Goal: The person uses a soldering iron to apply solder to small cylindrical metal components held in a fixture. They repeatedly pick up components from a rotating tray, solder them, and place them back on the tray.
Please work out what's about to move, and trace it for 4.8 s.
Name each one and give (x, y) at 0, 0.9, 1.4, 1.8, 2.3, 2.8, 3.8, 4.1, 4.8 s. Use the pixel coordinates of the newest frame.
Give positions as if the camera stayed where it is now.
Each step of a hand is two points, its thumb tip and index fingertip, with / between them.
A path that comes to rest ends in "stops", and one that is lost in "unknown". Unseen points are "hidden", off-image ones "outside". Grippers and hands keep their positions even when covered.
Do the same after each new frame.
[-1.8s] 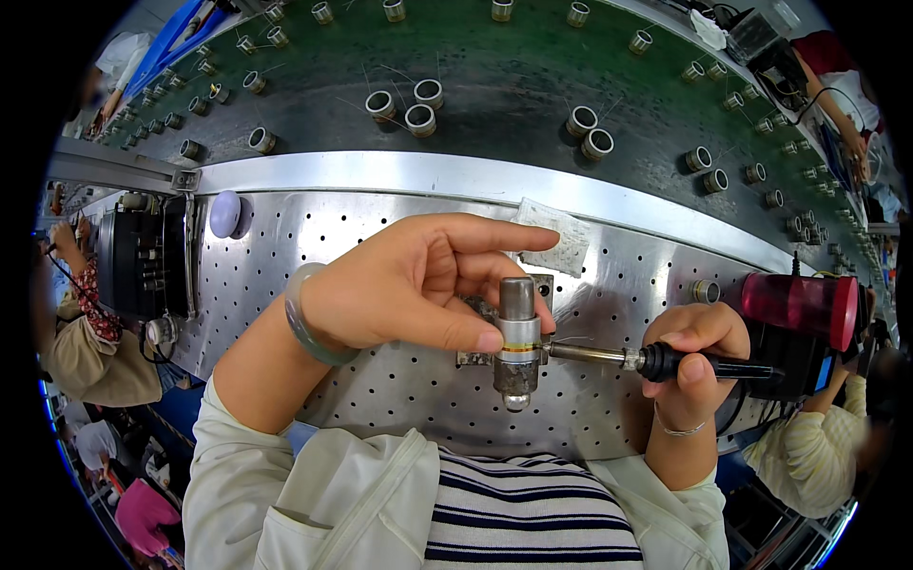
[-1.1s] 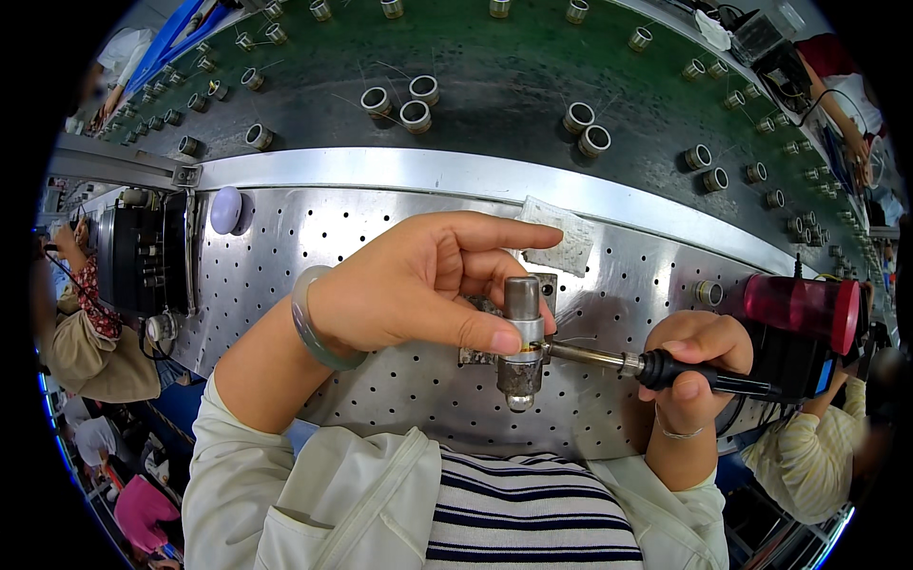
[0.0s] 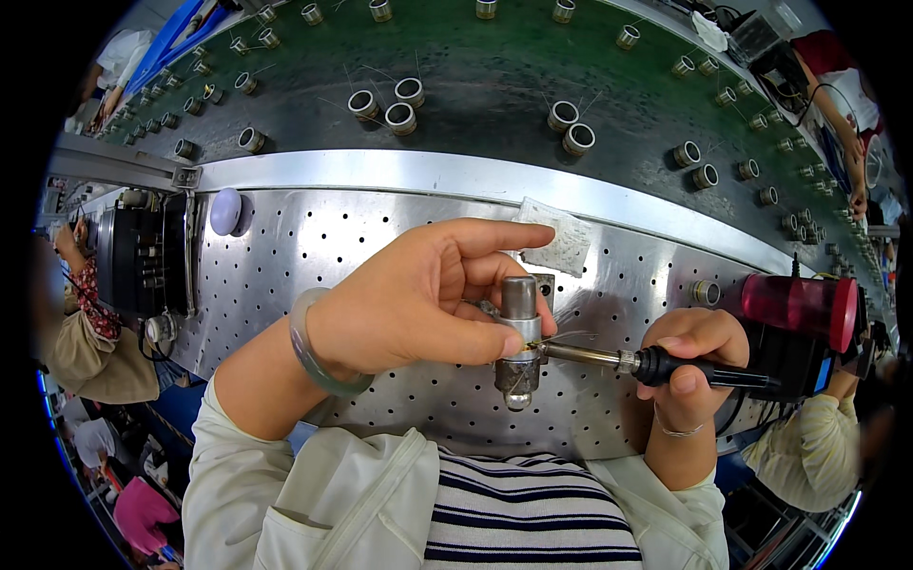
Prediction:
black-handled soldering iron: (655, 365) (785, 456) (814, 442) (815, 448) (756, 393) (725, 376) (683, 367) stops
small metal cylinder with wire leads: (521, 339) (259, 64) (265, 71) stops
small metal cylinder with wire leads: (364, 105) (364, 105) (364, 105) (313, 94) (509, 301) (513, 333) (521, 340) stops
left hand: (520, 351)/(551, 242) (215, 44)/(218, 23) (239, 62)/(264, 20) (229, 51)/(238, 6) (554, 374)/(625, 238) (545, 338)/(580, 205) (541, 358)/(545, 338) (539, 358)/(539, 338) (537, 357)/(537, 339)
right hand: (671, 381)/(678, 346) (836, 458)/(807, 415) (859, 438)/(828, 408) (859, 442)/(829, 413) (794, 389)/(770, 368) (755, 370)/(741, 354) (701, 375)/(702, 345) (701, 373)/(700, 343) (693, 378)/(699, 342)

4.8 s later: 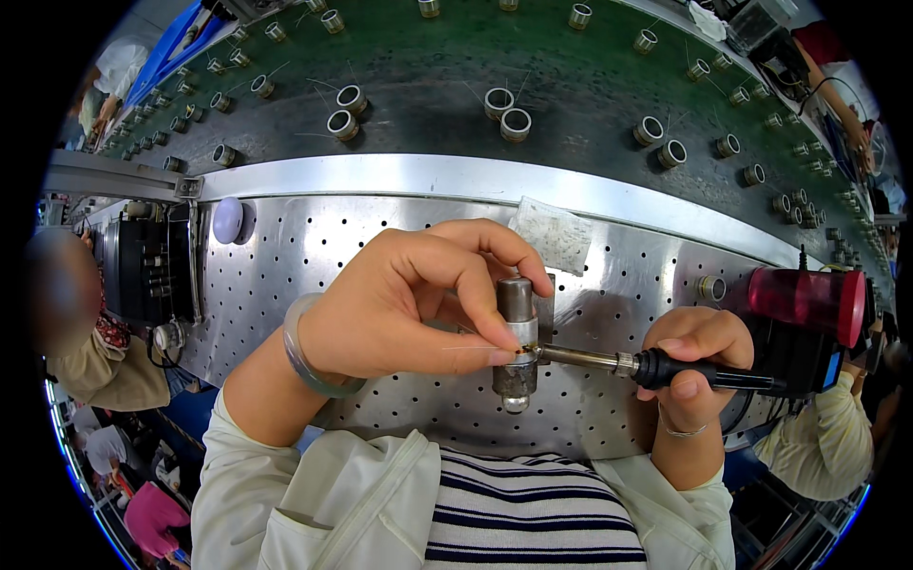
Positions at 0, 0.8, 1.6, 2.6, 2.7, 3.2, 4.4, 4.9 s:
black-handled soldering iron: (653, 369) (660, 366) (652, 369) (627, 365) (636, 359) (629, 351) (743, 514) outside
small metal cylinder with wire leads: (521, 339) (517, 339) (516, 339) (512, 336) (513, 336) (515, 335) (321, 95) (263, 91)
small metal cylinder with wire leads: (351, 100) (351, 100) (351, 100) (351, 100) (351, 100) (351, 100) (351, 100) (257, 123)
left hand: (501, 363)/(497, 346) (517, 350)/(554, 240) (502, 355)/(534, 244) (478, 347)/(520, 235) (479, 345)/(521, 234) (483, 337)/(519, 229) (189, 98)/(190, 49) (166, 116)/(155, 113)
right hand: (669, 384)/(677, 346) (675, 379)/(682, 347) (670, 385)/(676, 351) (637, 383)/(653, 344) (647, 375)/(659, 339) (644, 364)/(651, 331) (806, 520)/(782, 465) unknown

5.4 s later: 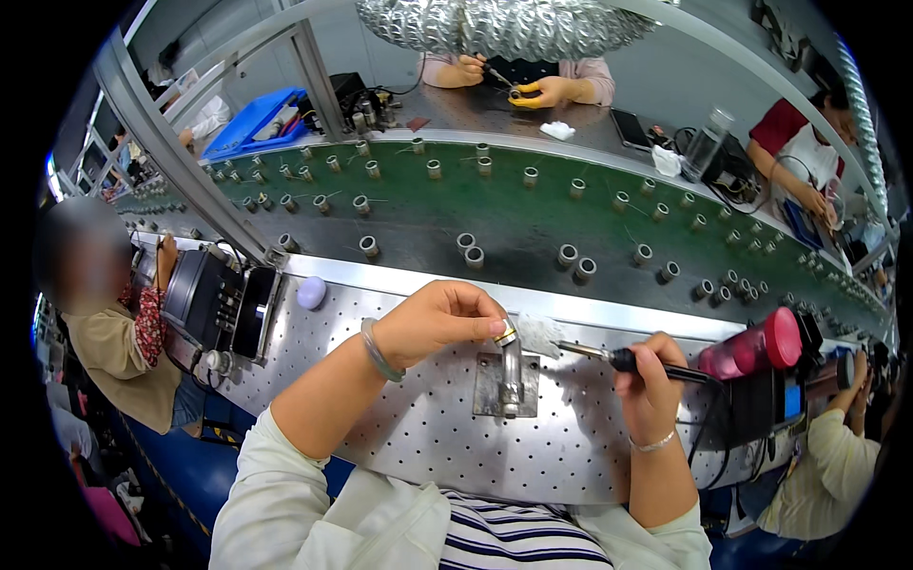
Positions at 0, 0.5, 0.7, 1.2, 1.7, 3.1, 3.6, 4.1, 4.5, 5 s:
black-handled soldering iron: (625, 359) (607, 362) (592, 353) (578, 324) (577, 325) stops
small metal cylinder with wire leads: (505, 332) (518, 366) (523, 380) (523, 391) (523, 402) stops
left hand: (501, 322)/(501, 323) (509, 348)/(521, 306) (508, 341)/(527, 308) (513, 319)/(535, 293) (520, 312)/(524, 304) (516, 314)/(529, 300) (520, 316)/(537, 289) (516, 318)/(535, 294) stops
right hand: (644, 351)/(640, 360) (623, 351)/(620, 359) (607, 343)/(603, 347) (586, 323)/(590, 320) (585, 322)/(587, 319) (579, 327)/(584, 319) (578, 327)/(583, 320) (584, 324)/(586, 320) (581, 325)/(585, 323) (576, 329)/(580, 320)

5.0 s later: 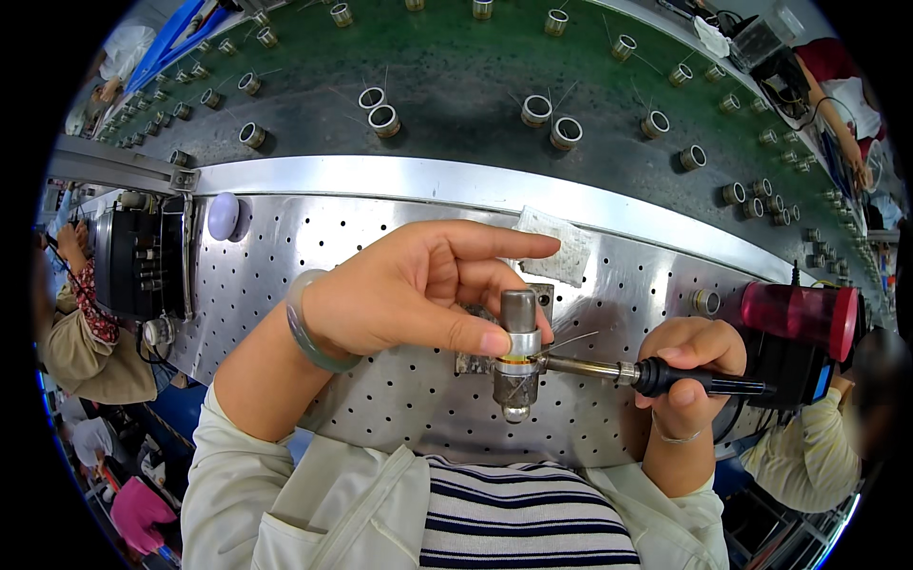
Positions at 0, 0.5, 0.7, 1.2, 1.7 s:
black-handled soldering iron: (653, 376) (665, 390) (667, 393) (666, 387) (662, 388)
left hand: (503, 353)/(549, 250) (498, 362)/(550, 242) (502, 364)/(551, 240) (509, 370)/(552, 239) (508, 374)/(550, 235)
right hand: (672, 393)/(676, 355) (675, 411)/(690, 368) (677, 414)/(693, 373) (681, 402)/(689, 363) (676, 403)/(685, 369)

